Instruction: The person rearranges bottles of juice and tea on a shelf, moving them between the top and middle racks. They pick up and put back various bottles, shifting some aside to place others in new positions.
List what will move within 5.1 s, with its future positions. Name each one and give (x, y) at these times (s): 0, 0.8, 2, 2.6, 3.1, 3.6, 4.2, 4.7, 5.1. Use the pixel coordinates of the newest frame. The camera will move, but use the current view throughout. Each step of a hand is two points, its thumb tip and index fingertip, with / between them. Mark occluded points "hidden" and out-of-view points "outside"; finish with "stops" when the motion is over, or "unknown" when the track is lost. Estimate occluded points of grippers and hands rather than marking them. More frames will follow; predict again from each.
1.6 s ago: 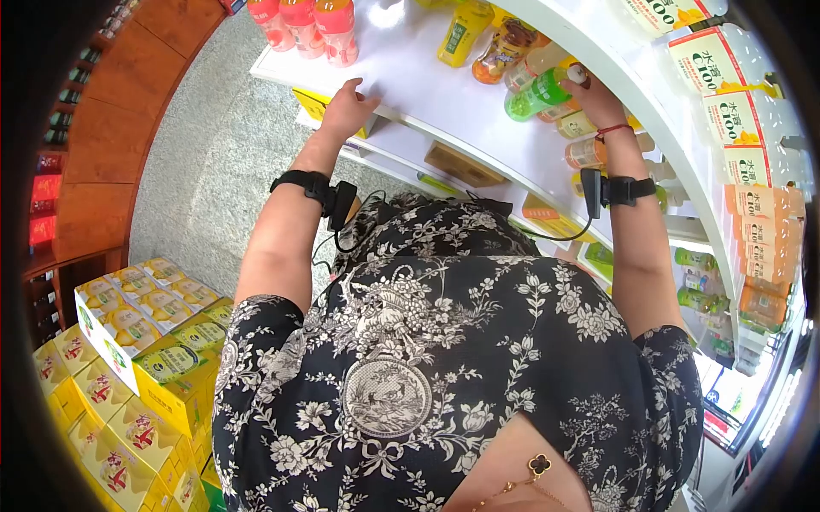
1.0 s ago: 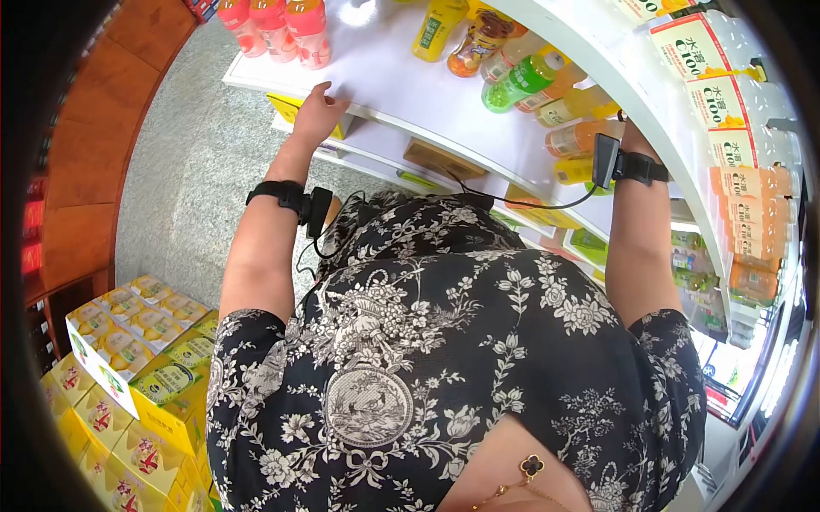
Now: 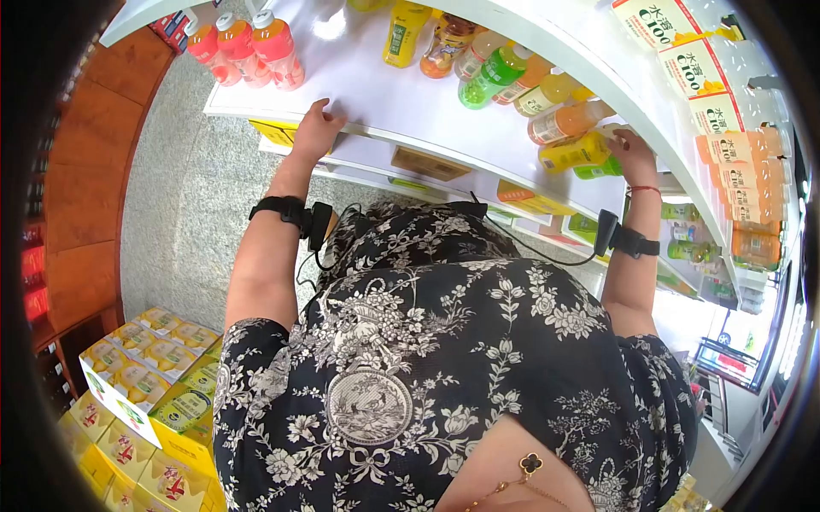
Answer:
yellow tea bottle with white cap: (575, 152) (432, 94) (351, 67) (323, 59) (327, 58) (315, 55) stops
left hand: (343, 118)/(325, 102) (333, 118)/(319, 103) (346, 97)/(337, 77) (326, 97)/(311, 83) (327, 97)/(314, 89) (329, 100)/(313, 88) (330, 105)/(310, 84) (322, 107)/(307, 95) (337, 101)/(318, 97)
right hand: (608, 140)/(616, 129) (467, 72)/(490, 71) (332, 45)/(348, 31) (297, 30)/(320, 17) (298, 28)/(321, 16) (299, 28)/(321, 12) (411, 26)/(424, 5) (410, 15)/outside (408, 18)/(415, 4)

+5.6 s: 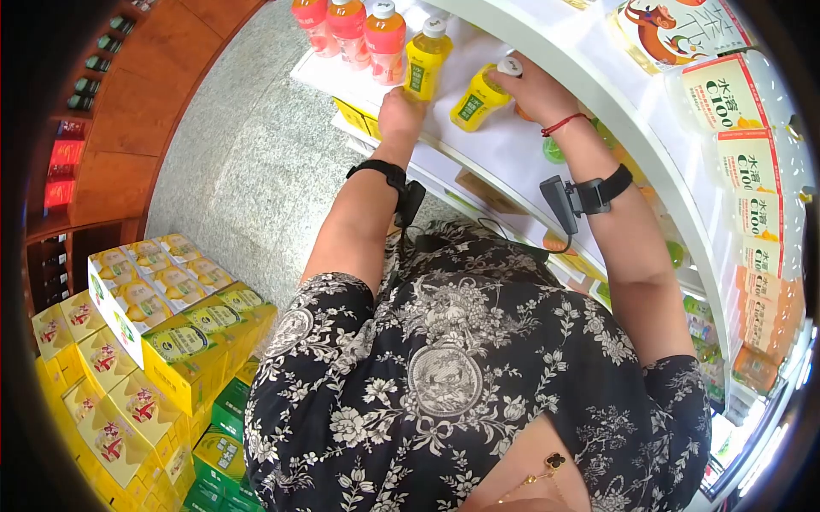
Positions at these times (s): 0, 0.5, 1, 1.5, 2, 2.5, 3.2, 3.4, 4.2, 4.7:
brown iced tea bottle with yellow cap: (524, 111) (524, 111) (524, 111) (524, 111) (524, 111) (524, 111) (524, 111) (524, 111) (514, 140) (515, 135)
left hand: (423, 101)/(406, 95) (424, 104)/(405, 97) (453, 128)/(443, 121) (459, 128)/(446, 122) (462, 128)/(444, 116) (463, 127)/(443, 114) (460, 124)/(444, 116) (462, 125)/(445, 115) (454, 146)/(452, 132) (488, 161)/(480, 140)
right hand: (486, 74)/(501, 67) (481, 74)/(500, 65) (478, 73)/(499, 63) (478, 71)/(498, 62) (474, 69)/(494, 59) (471, 67)/(490, 53) (565, 72)/(577, 59) (568, 75)/(580, 63) (532, 99)/(546, 85) (530, 106)/(544, 92)

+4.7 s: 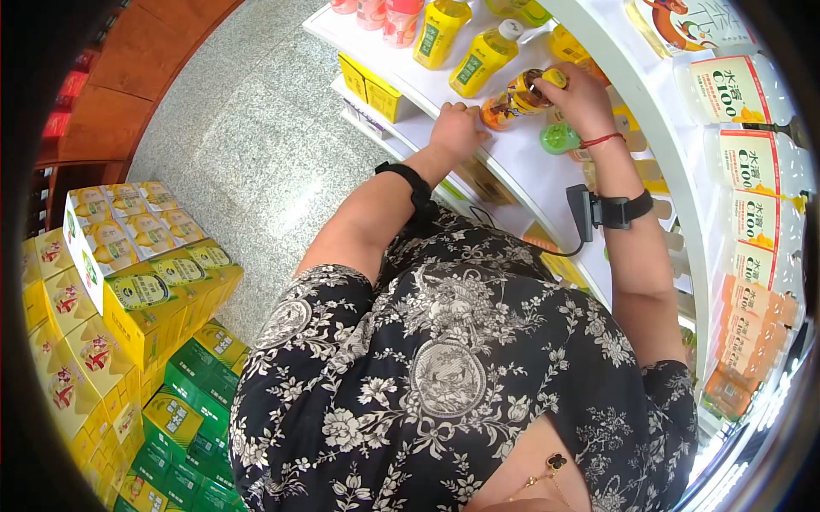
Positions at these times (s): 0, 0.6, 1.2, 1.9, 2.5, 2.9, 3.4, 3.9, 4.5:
green tea bottle with white cap: (560, 137) (560, 137) (560, 137) (560, 137) (560, 137) (580, 128) (558, 129) (556, 122) (558, 122)
left hand: (483, 135)/(478, 114) (493, 138)/(482, 116) (503, 134)/(485, 115) (504, 132)/(485, 113) (494, 125)/(480, 109) (487, 125)/(476, 104) (490, 131)/(477, 107) stops
right hand: (537, 81)/(552, 72) (538, 81)/(559, 79) (533, 83)/(565, 84) (534, 81)/(565, 82) (610, 125)/(621, 103) (592, 116)/(603, 104) (569, 114)/(579, 103) (568, 107)/(577, 97) (568, 105)/(578, 92)

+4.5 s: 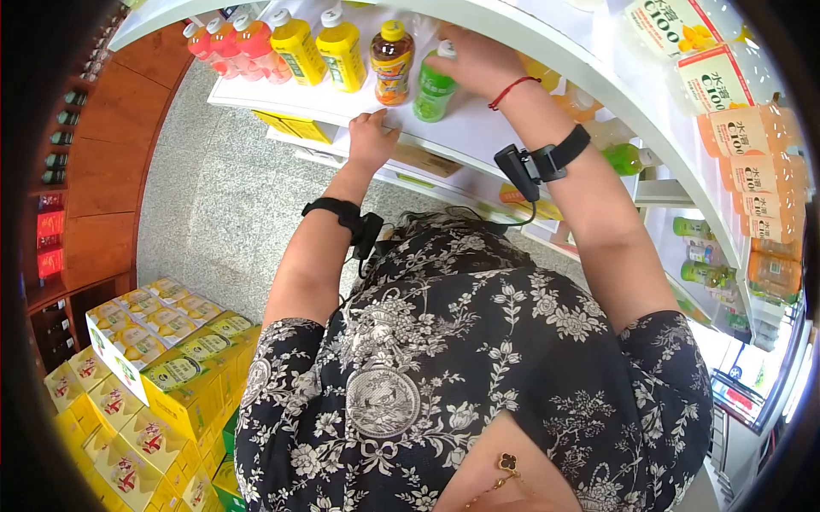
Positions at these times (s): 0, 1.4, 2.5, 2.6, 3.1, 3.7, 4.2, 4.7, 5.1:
lime green bottle with white cap: (624, 159) (624, 159) (622, 168) (618, 166) (604, 170) (485, 104) stops
left hand: (396, 130)/(382, 111) (432, 146)/(417, 111) (442, 119)/(406, 102) (441, 118)/(406, 102) (439, 116)/(411, 100) (441, 118)/(414, 102) (442, 118)/(415, 103) (441, 119)/(413, 102) (411, 110)/(385, 100)
right hand: (430, 59)/(441, 38) (438, 52)/(447, 39) (651, 165)/(664, 154) (644, 166)/(657, 157) (623, 163)/(633, 150) (505, 87)/(519, 75) (499, 75)/(510, 61) stops

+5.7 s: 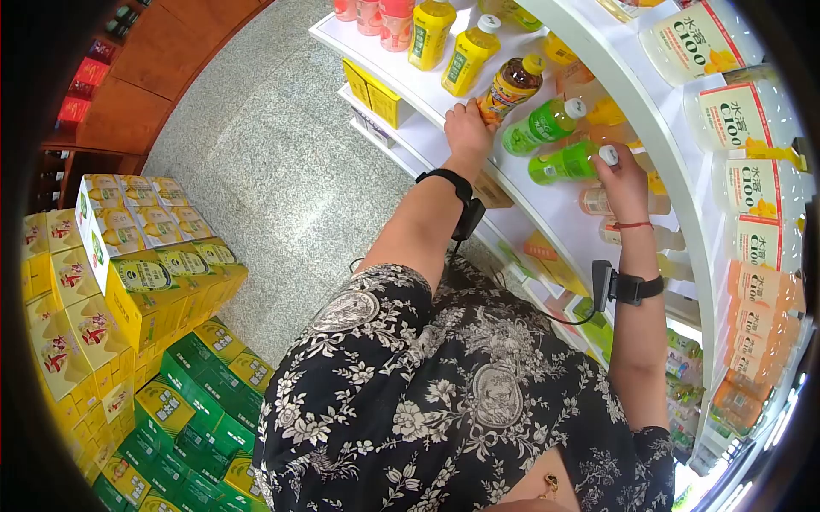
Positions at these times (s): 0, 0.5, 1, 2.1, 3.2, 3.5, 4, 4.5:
left hand: (493, 126)/(474, 101) (488, 124)/(471, 99) (463, 95)/(441, 80) (456, 100)/(432, 80) (489, 137)/(471, 109) (495, 126)/(473, 101) (492, 122)/(471, 102) (487, 126)/(465, 105)

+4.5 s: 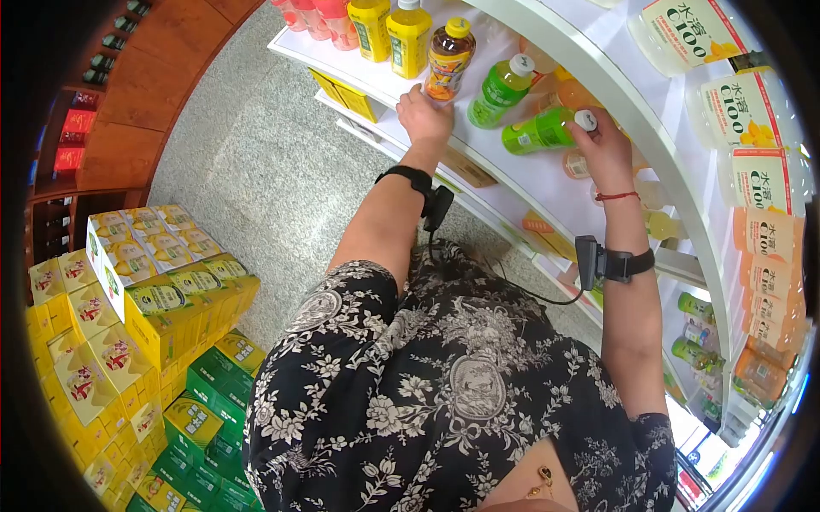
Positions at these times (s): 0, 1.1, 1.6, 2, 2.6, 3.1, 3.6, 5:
lime green bottle with white cap: (543, 131) (544, 132) (544, 132) (535, 128) (529, 120) stops
left hand: (449, 106)/(423, 89) (484, 127)/(463, 104) (483, 138)/(469, 117) (507, 157)/(495, 129) (508, 154)/(493, 128) (508, 153)/(492, 126) (510, 156)/(492, 125) (509, 154)/(493, 132)
right hand: (571, 127)/(579, 115) (570, 126)/(581, 114) (564, 124)/(577, 109) (553, 116)/(566, 102) (543, 108)/(553, 90) (546, 111)/(557, 87) (537, 103)/(563, 97) (542, 95)/(565, 92)

